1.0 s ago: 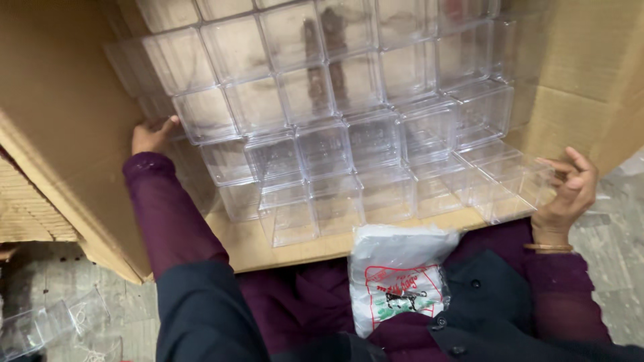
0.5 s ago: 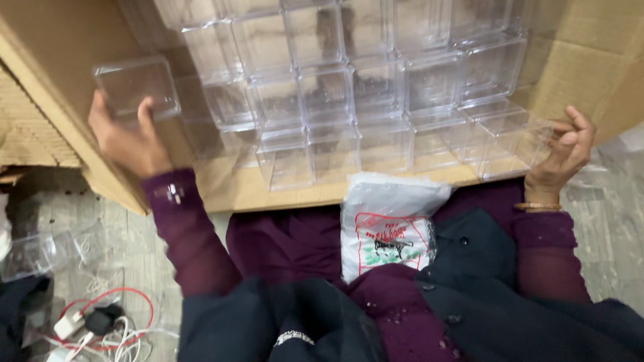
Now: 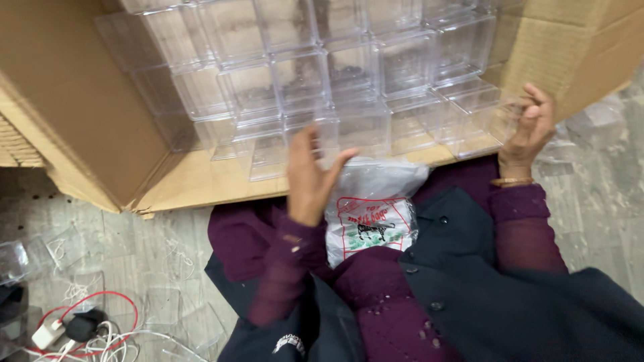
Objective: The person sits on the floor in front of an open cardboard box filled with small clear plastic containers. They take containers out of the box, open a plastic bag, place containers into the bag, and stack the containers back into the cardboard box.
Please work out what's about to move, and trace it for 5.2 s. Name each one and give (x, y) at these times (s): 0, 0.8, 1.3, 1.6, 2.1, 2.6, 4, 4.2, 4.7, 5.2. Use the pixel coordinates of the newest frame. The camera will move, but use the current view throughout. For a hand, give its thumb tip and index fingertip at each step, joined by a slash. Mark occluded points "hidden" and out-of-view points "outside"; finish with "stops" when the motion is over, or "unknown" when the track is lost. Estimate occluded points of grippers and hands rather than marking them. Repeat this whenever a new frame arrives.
clear plastic container: hidden (168, 94) (159, 91) (160, 94) (313, 143) (319, 155) stops
clear plastic container: hidden hidden hidden hidden (179, 128) (179, 128) (181, 135) (188, 130) (158, 159) (264, 165)
left hand: (353, 152)/(316, 126) (362, 192)/(352, 173) (167, 80)/(147, 88) (168, 81)/(129, 83) (352, 149)/(321, 111) (288, 121)/(266, 105) (177, 127)/(149, 99) (194, 125)/(180, 99) (143, 179)/(124, 164) (260, 165)/(228, 139)
right hand: (536, 108)/(529, 87) (500, 134)/(538, 86) (343, 180)/(345, 158) (340, 183)/(344, 159) (347, 201)/(343, 184) (362, 196)/(354, 180) (533, 92)/(537, 74) (538, 100)/(536, 77) (535, 102)/(534, 82) (529, 103)/(529, 81)

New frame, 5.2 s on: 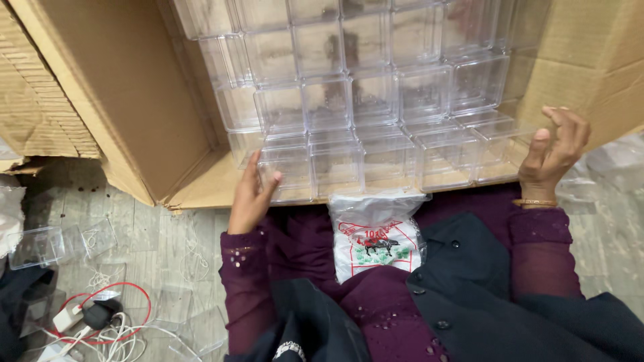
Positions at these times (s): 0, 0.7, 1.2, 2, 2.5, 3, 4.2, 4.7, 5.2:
clear plastic container: (227, 62) (213, 65) (226, 60) (230, 59) (230, 59) (230, 59) hidden hidden hidden
row of clear plastic containers: hidden hidden outside (341, 1) (344, 0) outside (353, 115) (351, 114) (354, 109)
clear plastic container: hidden hidden hidden hidden hidden hidden (470, 35) (470, 35) (416, 36)
left hand: (281, 175)/(255, 148) (202, 69)/(174, 44) (227, 57)/(194, 18) (236, 5)/outside (247, 15)/outside (228, 10)/outside (249, 129)/(212, 97) (239, 125)/(231, 108) (243, 122)/(233, 102)

